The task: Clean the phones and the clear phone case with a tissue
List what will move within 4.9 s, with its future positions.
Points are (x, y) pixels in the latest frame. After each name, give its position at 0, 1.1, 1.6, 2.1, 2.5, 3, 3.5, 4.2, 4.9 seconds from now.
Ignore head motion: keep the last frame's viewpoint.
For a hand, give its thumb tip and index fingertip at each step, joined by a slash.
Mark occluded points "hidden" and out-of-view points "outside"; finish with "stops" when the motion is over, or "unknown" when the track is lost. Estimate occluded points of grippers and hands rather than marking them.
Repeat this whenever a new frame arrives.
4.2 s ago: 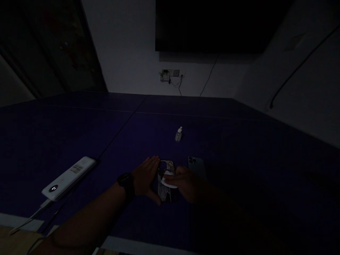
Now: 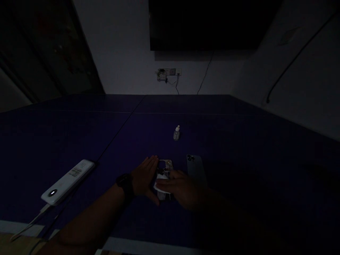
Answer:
white folded tissue: hidden (177, 185) (174, 188) (171, 197) (168, 197) (165, 196) (161, 186) (165, 174) (168, 164)

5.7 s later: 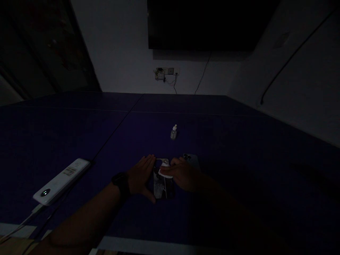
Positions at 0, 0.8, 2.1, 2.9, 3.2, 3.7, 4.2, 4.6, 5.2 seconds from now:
white folded tissue: (165, 171) (176, 178) (173, 185) (176, 188) (172, 190) (168, 193) (176, 164) (178, 159) (168, 167)
right hand: (173, 175)/(160, 173) (182, 179)/(174, 181) (182, 185)/(173, 190) (182, 190)/(172, 194) (178, 193)/(169, 197) (172, 196)/(164, 200) (185, 168)/(172, 167) (184, 164)/(173, 159) (172, 178)/(163, 175)

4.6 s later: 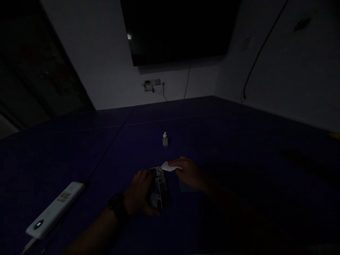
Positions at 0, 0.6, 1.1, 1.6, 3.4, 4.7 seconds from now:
white folded tissue: (170, 166) (159, 176) (158, 183) (158, 188) (157, 184) (162, 173)
right hand: (177, 170)/(166, 167) (164, 187)/(155, 185) (164, 193)/(154, 192) (165, 197)/(154, 196) (166, 190)/(152, 189) (169, 179)/(156, 177)

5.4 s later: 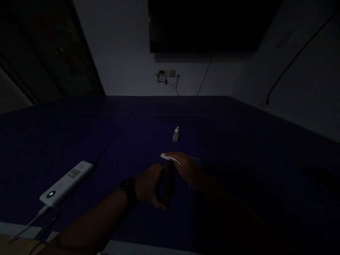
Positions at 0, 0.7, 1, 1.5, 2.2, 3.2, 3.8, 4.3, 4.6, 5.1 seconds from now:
white folded tissue: (169, 158) (169, 158) (171, 163) (173, 154) (167, 157) (165, 160) (166, 160) (165, 164) (165, 157) (166, 158)
left hand: (167, 216)/(170, 174) (167, 218)/(171, 172) (167, 218)/(170, 171) (168, 218)/(170, 173) (166, 217)/(170, 173) (166, 217)/(171, 169) (165, 218)/(171, 168) (165, 217)/(171, 165) (165, 218)/(171, 171) (165, 216)/(171, 170)
right hand: (174, 160)/(163, 156) (175, 164)/(162, 158) (175, 167)/(163, 161) (174, 155)/(167, 152) (170, 159)/(161, 154) (173, 165)/(160, 159) (174, 167)/(159, 160) (173, 171)/(158, 165) (174, 165)/(160, 156) (174, 167)/(160, 159)

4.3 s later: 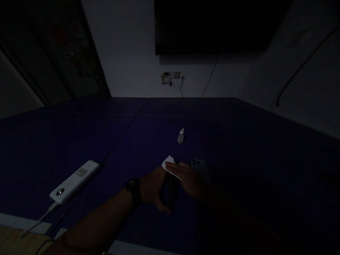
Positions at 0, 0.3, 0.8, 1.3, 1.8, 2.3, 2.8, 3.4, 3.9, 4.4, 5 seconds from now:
white folded tissue: (169, 166) (169, 159) (170, 160) (170, 164) (169, 175) (169, 170) (169, 171) (167, 184) (164, 194) (164, 194) (165, 184)
clear phone case with printed pattern: (173, 188) (172, 186) (171, 187) (172, 187) (171, 188) (172, 187) (171, 188) (171, 187) (171, 184) (171, 181) (171, 184)
left hand: (169, 220)/(176, 168) (170, 221)/(176, 173) (170, 220)/(175, 172) (169, 219)/(175, 168) (168, 219)/(177, 173) (168, 219)/(175, 168) (168, 219)/(175, 170) (167, 221)/(175, 181) unknown
right hand: (178, 174)/(163, 167) (179, 167)/(165, 158) (179, 170)/(165, 161) (178, 172)/(164, 163) (180, 185)/(165, 177) (179, 182)/(165, 173) (178, 182)/(164, 174) (177, 195)/(162, 186) (173, 212)/(160, 208) (171, 210)/(159, 205) (174, 200)/(162, 193)

